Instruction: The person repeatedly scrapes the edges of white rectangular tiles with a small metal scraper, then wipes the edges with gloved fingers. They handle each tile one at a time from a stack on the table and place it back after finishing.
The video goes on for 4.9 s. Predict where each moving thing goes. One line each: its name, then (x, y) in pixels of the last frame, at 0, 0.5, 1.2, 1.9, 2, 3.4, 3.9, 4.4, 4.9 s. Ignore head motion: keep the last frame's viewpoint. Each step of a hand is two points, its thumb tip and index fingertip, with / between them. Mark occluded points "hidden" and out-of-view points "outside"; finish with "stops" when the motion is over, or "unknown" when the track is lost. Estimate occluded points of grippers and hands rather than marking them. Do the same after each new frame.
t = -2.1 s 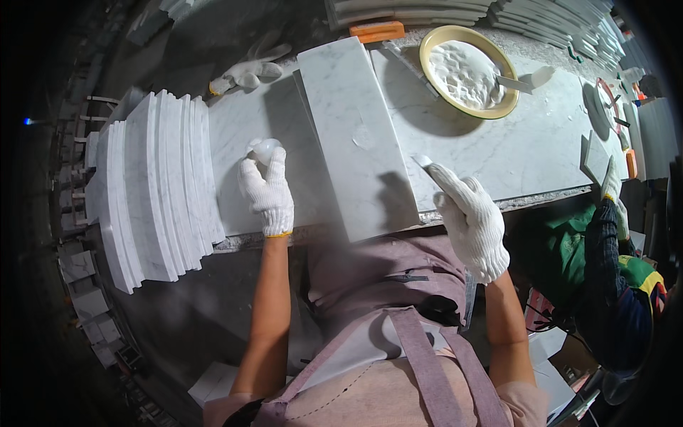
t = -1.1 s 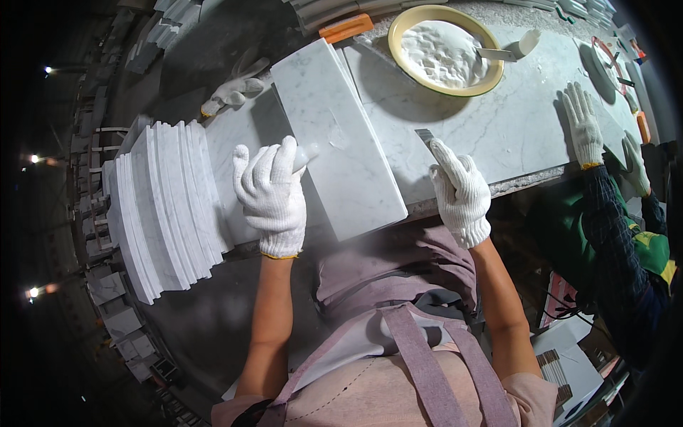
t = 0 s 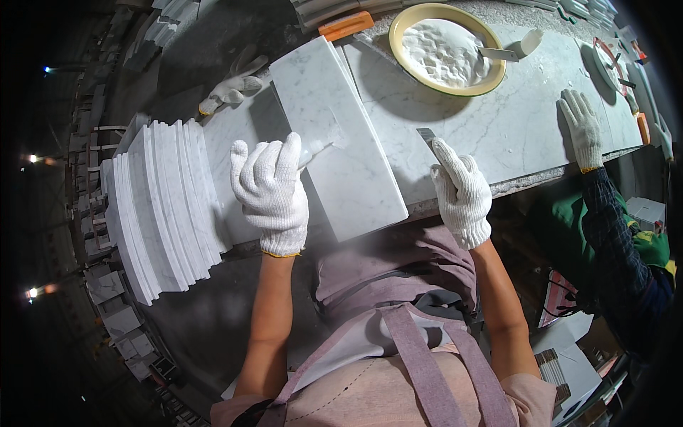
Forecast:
small translucent squeeze bottle: (305, 158) (305, 158) (268, 153) (256, 150) stops
dark metal scraper blade: (428, 138) (429, 137) (448, 136) (429, 139) (428, 142) (413, 152) (413, 153) (411, 149) (416, 158)
left hand: (293, 159)/(297, 138) (293, 158)/(294, 137) (285, 158)/(264, 141) (276, 167)/(245, 159) (282, 173)/(248, 164) (362, 138)/(343, 93) (349, 166)/(324, 125) (354, 162)/(340, 120) (372, 156)/(340, 108)
right hand: (435, 172)/(434, 140) (436, 172)/(435, 141) (452, 169)/(455, 139) (442, 157)/(433, 139) (442, 156)/(433, 140) (427, 158)/(425, 145) stops

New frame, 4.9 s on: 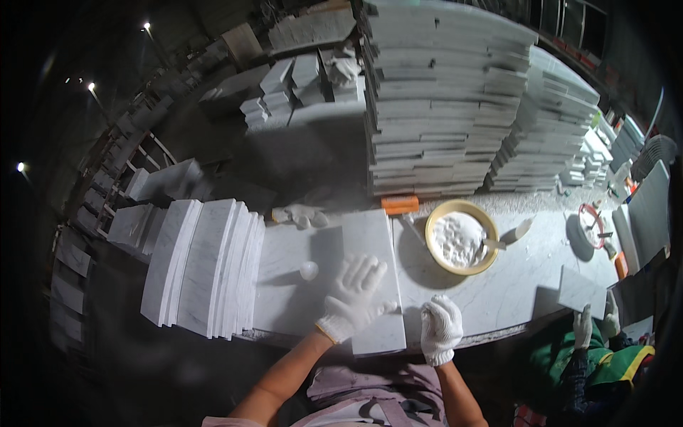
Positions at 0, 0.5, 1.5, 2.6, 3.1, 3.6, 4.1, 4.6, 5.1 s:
dark metal scraper blade: (419, 311) (427, 301) (457, 315) (426, 285) (431, 283) (430, 283) (432, 284) (439, 310) (404, 275)
left hand: (390, 303)/(380, 266) (382, 261)/(371, 230) (380, 275)/(367, 245) (407, 388)/(410, 381) (408, 390)/(414, 378) (408, 391)/(414, 383) (408, 392)/(415, 378) (407, 393)/(414, 381) (392, 368)/(396, 356)
right hand: (430, 312)/(430, 304) (431, 309)/(434, 301) (458, 333)/(457, 324) (433, 301)/(437, 291) (435, 302)/(439, 289) (434, 301)/(437, 289) (434, 304)/(437, 290) (442, 325)/(441, 316) (419, 294)/(417, 274)

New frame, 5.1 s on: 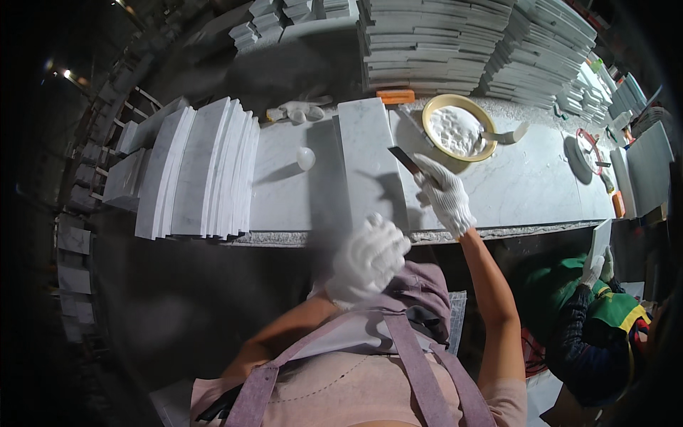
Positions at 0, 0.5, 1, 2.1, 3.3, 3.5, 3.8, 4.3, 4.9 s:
dark metal scraper blade: (403, 159) (375, 155) (372, 157) (383, 194) (465, 237) (457, 236) (458, 231) (462, 216) (410, 178)
left hand: (397, 254)/(401, 239) (385, 236)/(389, 217) (385, 231)/(388, 218) (385, 234)/(389, 221) (389, 164)/(382, 134) (376, 147)/(371, 115) (386, 237)/(386, 198) (385, 275)/(386, 262) (384, 266)/(390, 252)
right hand: (420, 179)/(417, 159) (394, 167)/(388, 152) (393, 167)/(381, 154) (411, 193)/(393, 180) (461, 267)/(466, 239) (453, 258)/(450, 247) (453, 244)/(449, 242) (456, 233)/(451, 231) (423, 199)/(423, 184)

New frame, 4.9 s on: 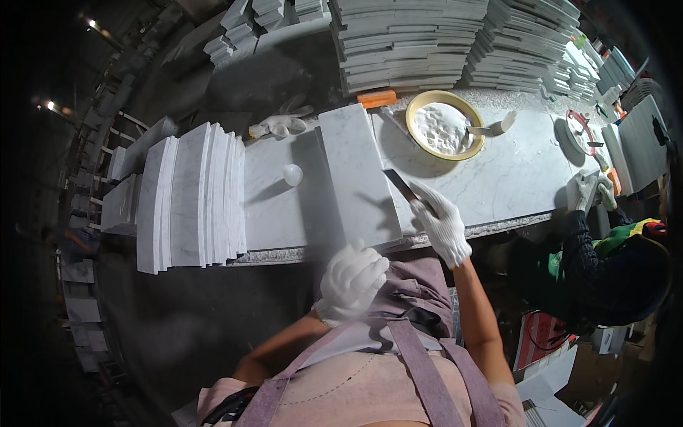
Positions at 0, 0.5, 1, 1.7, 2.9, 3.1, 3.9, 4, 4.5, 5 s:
dark metal scraper blade: (399, 184) (365, 171) (350, 138) (343, 144) (457, 226) (462, 223) (439, 183) (440, 188) (440, 195) (442, 189)
left hand: (381, 275)/(385, 263) (382, 267)/(387, 256) (383, 264)/(387, 255) (384, 263)/(390, 253) (399, 304)/(409, 282) (366, 279)/(371, 266) (299, 218)/(289, 205) (300, 218)/(291, 205) stops
right hand: (414, 204)/(413, 188) (388, 182)/(377, 171) (368, 147)/(362, 136) (364, 146)/(351, 137) (465, 246)/(452, 238) (462, 244)/(450, 238) (440, 198)/(438, 203) (443, 200)/(443, 202) (449, 206)/(445, 201) (445, 201)/(445, 196)

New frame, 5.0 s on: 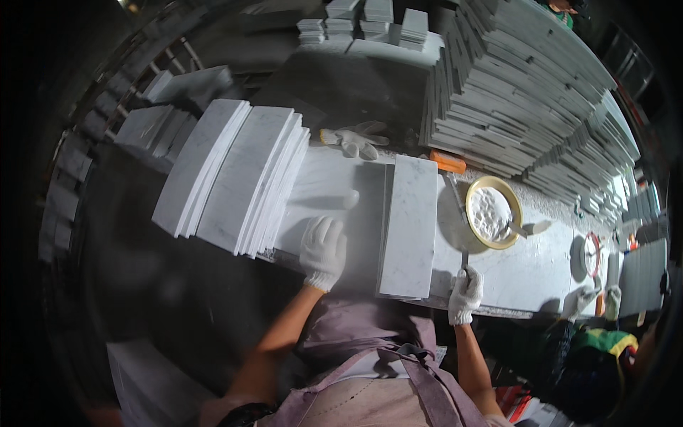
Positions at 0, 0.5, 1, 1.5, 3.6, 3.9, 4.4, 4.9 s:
dark metal scraper blade: (465, 263) (456, 254) (452, 251) (480, 285) (501, 281) (472, 283) (478, 284) (460, 287)
silver metal scraper blade: (518, 230) (518, 230) (518, 230) (518, 230) (466, 274) (464, 279) (465, 287) (469, 285)
left hand: (342, 237)/(339, 222) (344, 247)/(346, 234) (340, 243)/(343, 234) (440, 332)/(449, 310) (457, 289)/(453, 286) (456, 292)/(454, 289) stops
right hand: (464, 273)/(465, 269) (457, 269)/(461, 264) (454, 265)/(458, 261) (470, 306)/(471, 292) (504, 297)/(505, 290) (471, 302)/(476, 291) (475, 303)/(482, 288) (466, 302)/(460, 292)

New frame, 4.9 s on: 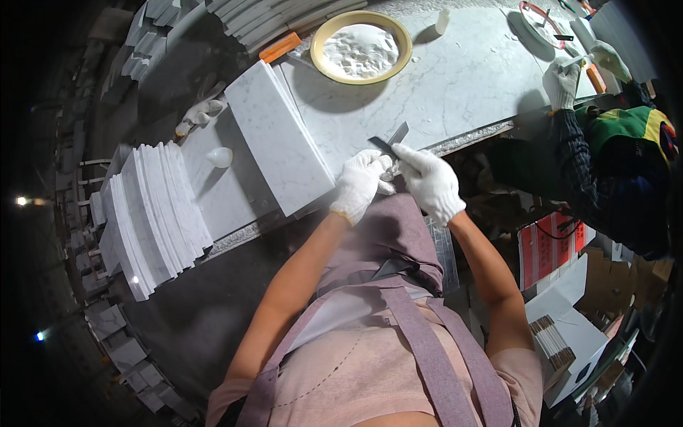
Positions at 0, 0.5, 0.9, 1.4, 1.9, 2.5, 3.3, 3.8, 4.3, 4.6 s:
dark metal scraper blade: (383, 147) (382, 146) (406, 131) (398, 134) (392, 143) (405, 134) (425, 143) (426, 147) (429, 139) (439, 148)
silver metal scraper blade: (397, 137) (398, 136) (391, 140) (393, 137) (396, 136) (389, 141) (408, 150) (404, 142) (403, 130) (378, 120)
left hand: (388, 159)/(389, 157) (389, 161)/(386, 157) (388, 159)/(387, 157) (388, 157)/(388, 154) (390, 158)/(389, 154) (388, 158)/(387, 156) (385, 164)/(385, 165) (382, 158)/(382, 151) (383, 161)/(387, 143) (365, 137)/(363, 129)
right hand: (401, 159)/(389, 153) (404, 163)/(394, 142) (412, 154)/(406, 136) (416, 153)/(409, 139) (414, 154)/(404, 140) (410, 156)/(408, 140) (436, 165)/(429, 138) (435, 170)/(436, 151) (438, 160)/(447, 140) (448, 167)/(455, 148)

